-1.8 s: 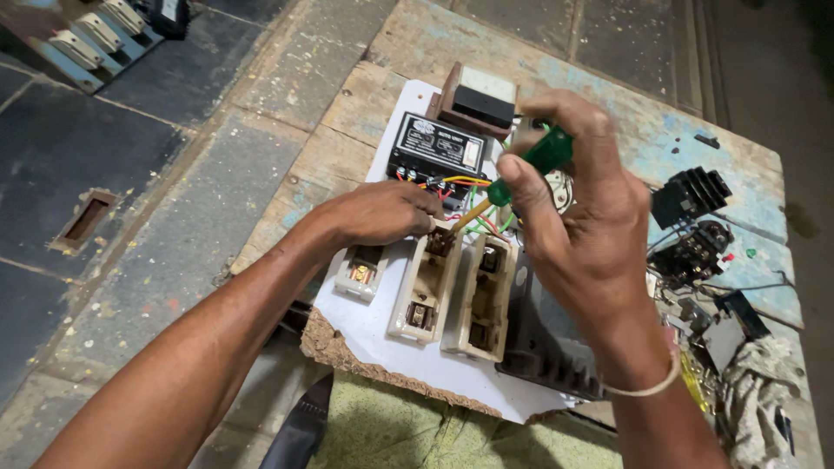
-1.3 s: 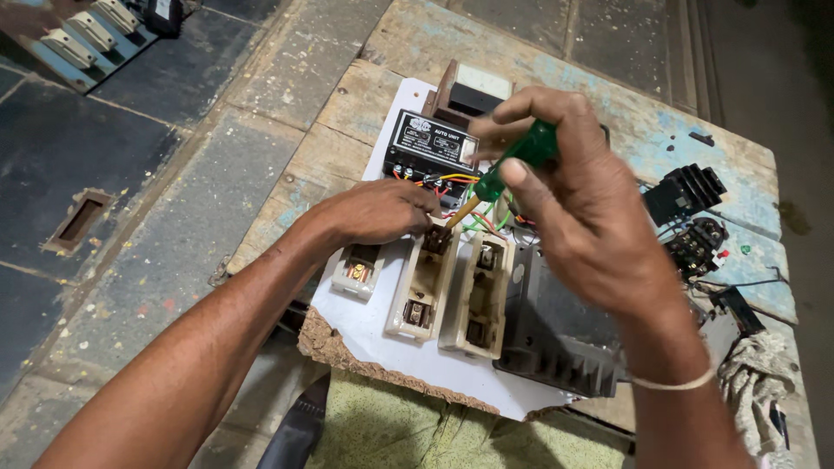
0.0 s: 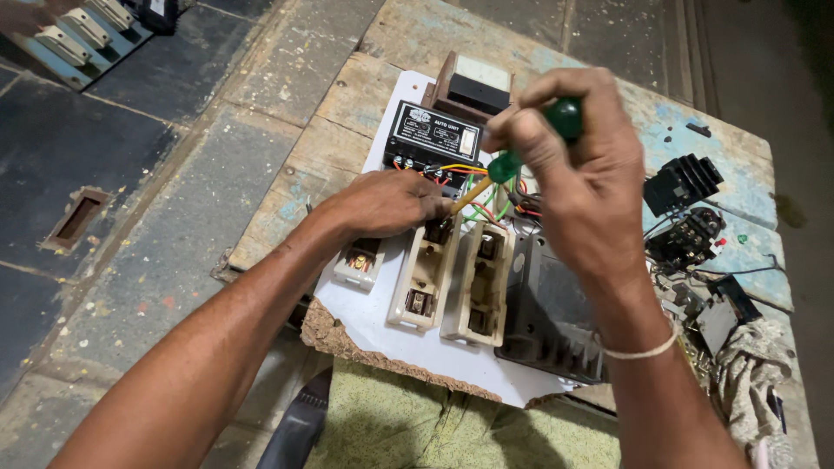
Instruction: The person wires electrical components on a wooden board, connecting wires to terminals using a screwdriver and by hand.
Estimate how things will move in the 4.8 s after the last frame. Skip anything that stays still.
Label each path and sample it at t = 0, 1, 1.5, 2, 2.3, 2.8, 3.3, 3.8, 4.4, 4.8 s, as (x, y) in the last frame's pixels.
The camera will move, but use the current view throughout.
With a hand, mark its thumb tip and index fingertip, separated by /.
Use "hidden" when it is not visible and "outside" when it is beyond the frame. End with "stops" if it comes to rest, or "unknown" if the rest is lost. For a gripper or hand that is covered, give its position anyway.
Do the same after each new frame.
green-handled screwdriver with yellow shaft: (503, 168) (472, 183) (485, 181) (488, 177) (498, 185) (490, 184) (490, 181) (475, 176) (561, 183) (561, 197)
left hand: (448, 205)/(435, 220) (439, 212)/(442, 211) (432, 211)/(435, 214) (429, 207)/(444, 201) (432, 211)/(438, 206) (431, 209)/(437, 201) (432, 215)/(442, 199) (425, 212)/(442, 202) (430, 211)/(441, 205) (432, 212)/(441, 204)
right hand: (520, 117)/(522, 105) (535, 44)/(527, 133) (553, 79)/(561, 137) (556, 69)/(550, 131) (609, 87)/(560, 133) (587, 81)/(543, 125) (580, 51)/(556, 131) (539, 41)/(543, 127) (702, 87)/(648, 142) (705, 136)/(654, 162)

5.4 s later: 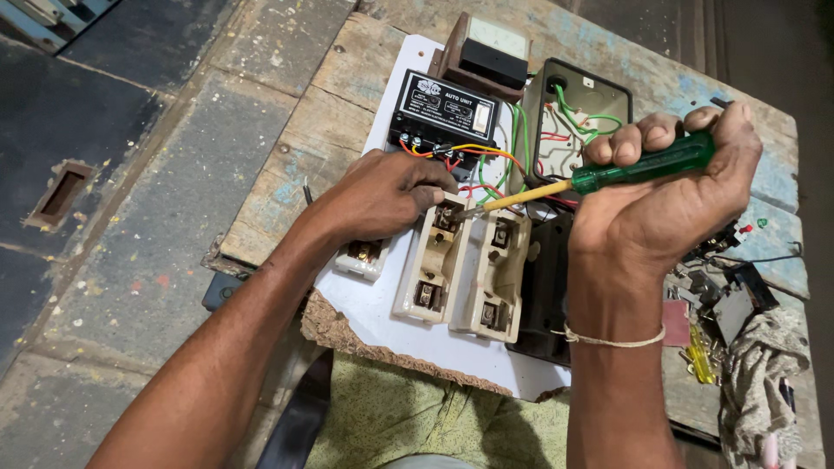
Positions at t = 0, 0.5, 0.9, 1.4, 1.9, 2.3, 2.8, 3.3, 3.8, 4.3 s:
green-handled screwdriver with yellow shaft: (582, 181) (582, 179) (585, 185) (581, 194) (580, 200) (562, 172) (538, 154) (539, 155) (538, 164) (522, 162)
left hand: (442, 198)/(450, 191) (443, 198)/(451, 191) (439, 197)/(449, 191) (443, 197)/(451, 190) (441, 198)/(448, 193) (442, 201)/(462, 189) (432, 207)/(458, 209) stops
right hand: (745, 126)/(688, 149) (744, 116)/(686, 141) (760, 145)/(702, 150) (758, 175)/(705, 157) (750, 184)/(713, 160) (675, 100)/(671, 101) (550, 111)/(593, 41) (562, 133)/(611, 64) (542, 125)/(601, 71) (525, 112)/(573, 44)

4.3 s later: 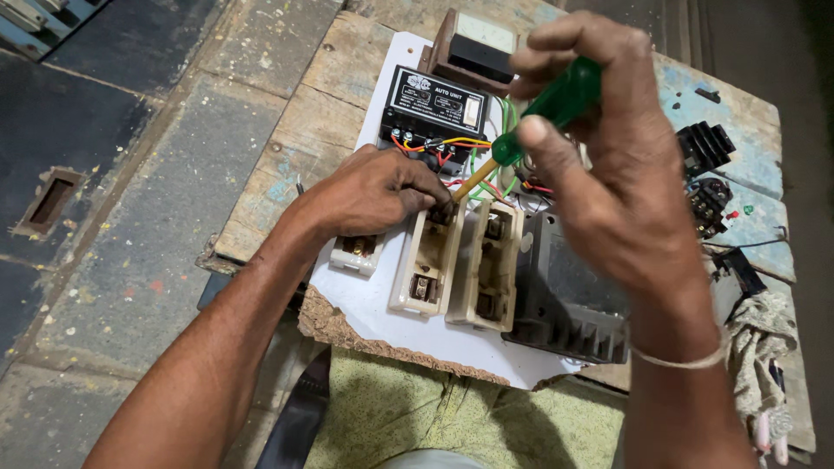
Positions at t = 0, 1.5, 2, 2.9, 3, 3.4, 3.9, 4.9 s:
green-handled screwdriver with yellow shaft: (507, 150) (503, 153) (508, 158) (505, 168) (500, 159) (475, 168) (487, 165) (501, 171)
right hand: (508, 101)/(550, 33) (499, 115)/(512, 78) (527, 83)/(563, 46) (522, 91)/(558, 93) (513, 114)/(550, 102) (546, 26)/(559, 106) (576, 63)/(566, 124) (598, 39)/(566, 127)

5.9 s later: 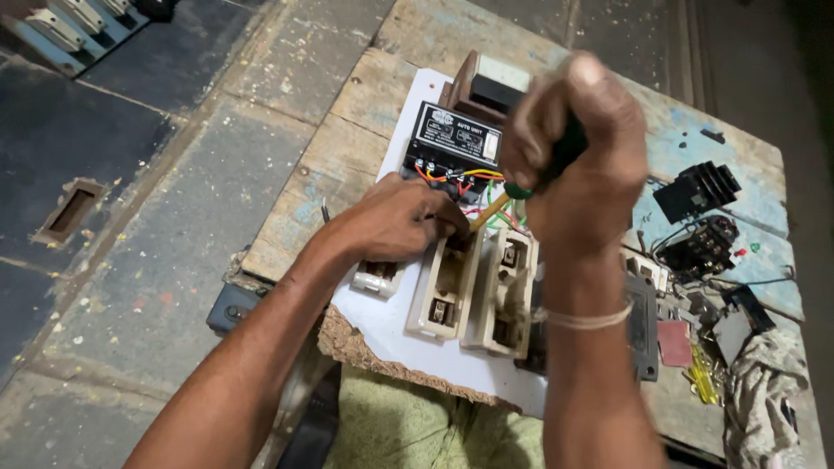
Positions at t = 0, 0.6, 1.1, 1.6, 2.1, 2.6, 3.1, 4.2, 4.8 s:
green-handled screwdriver with yellow shaft: (516, 189) (508, 192) (520, 187) (536, 194) (530, 198) (536, 209) (540, 205) (599, 193) (577, 184)
left hand: (428, 230)/(465, 225) (434, 224)/(462, 226) (441, 222)/(464, 222) (447, 228)/(457, 212) (451, 229)/(459, 211) (446, 228)/(459, 216) (450, 229)/(457, 219) (450, 229)/(469, 223) (441, 230)/(468, 225)
right hand: (587, 68)/(558, 134) (586, 89)/(575, 143) (610, 77)/(585, 138) (638, 82)/(596, 148) (643, 94)/(592, 160) (663, 120)/(596, 175) (684, 127)/(616, 176) (785, 138)/(694, 166) (738, 129)/(667, 152)

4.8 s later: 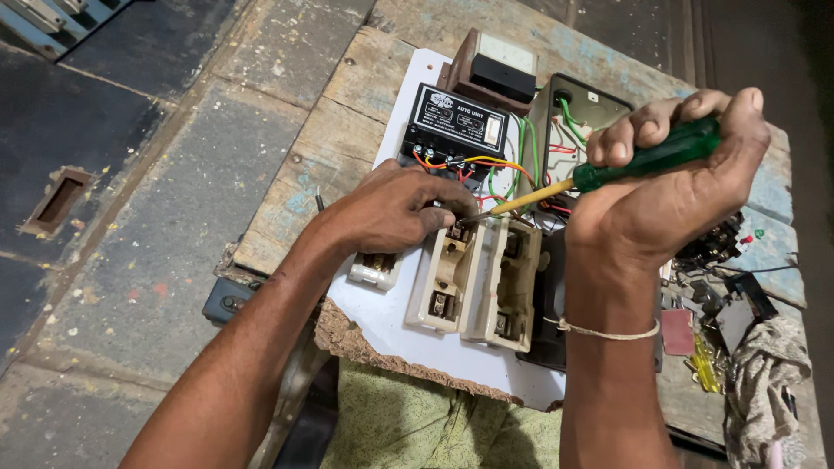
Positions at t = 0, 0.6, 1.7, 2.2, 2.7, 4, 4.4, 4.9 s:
green-handled screwdriver with yellow shaft: (585, 177) (577, 180) (566, 180) (559, 181) (548, 187) (560, 168) (542, 190) (524, 192)
left hand: (442, 225)/(470, 219) (445, 225)/(469, 216) (444, 225)/(471, 214) (446, 226)/(470, 218) (455, 223)/(469, 211) (465, 215)/(484, 198) (504, 217)/(503, 212) (473, 217)/(490, 218)
right hand: (759, 120)/(681, 144) (740, 117)/(673, 145) (731, 117)/(655, 150) (715, 116)/(644, 153) (697, 102)/(629, 141) (713, 39)/(631, 114) (646, 83)/(609, 146) (649, 63)/(581, 130)

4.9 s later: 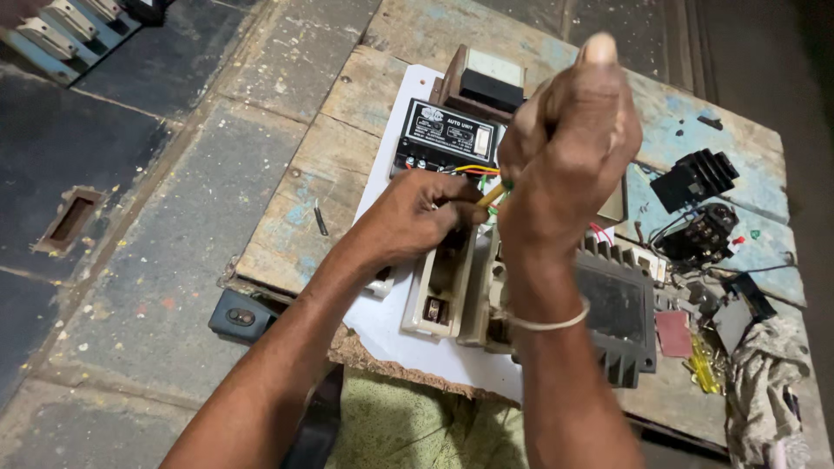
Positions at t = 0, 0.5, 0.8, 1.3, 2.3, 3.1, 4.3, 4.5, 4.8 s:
green-handled screwdriver with yellow shaft: (503, 186) (535, 166) (535, 162) (536, 158) (521, 168) (494, 185) (489, 190) (487, 190) (663, 156)
left hand: (463, 215)/(480, 216) (439, 208)/(468, 192) (441, 213)/(466, 197) (439, 216)/(469, 195) (448, 212)/(468, 190) (446, 222)/(459, 214) (442, 233)/(471, 209) (446, 225)/(471, 202) (414, 214)/(427, 194)
right hand: (608, 62)/(554, 127) (660, 53)/(601, 124) (654, 47)/(595, 115) (666, 43)/(600, 115) (634, 40)/(580, 122) (579, 62)/(568, 140) (536, 72)/(535, 141) (526, 70)/(515, 138) (824, 36)/(766, 133)

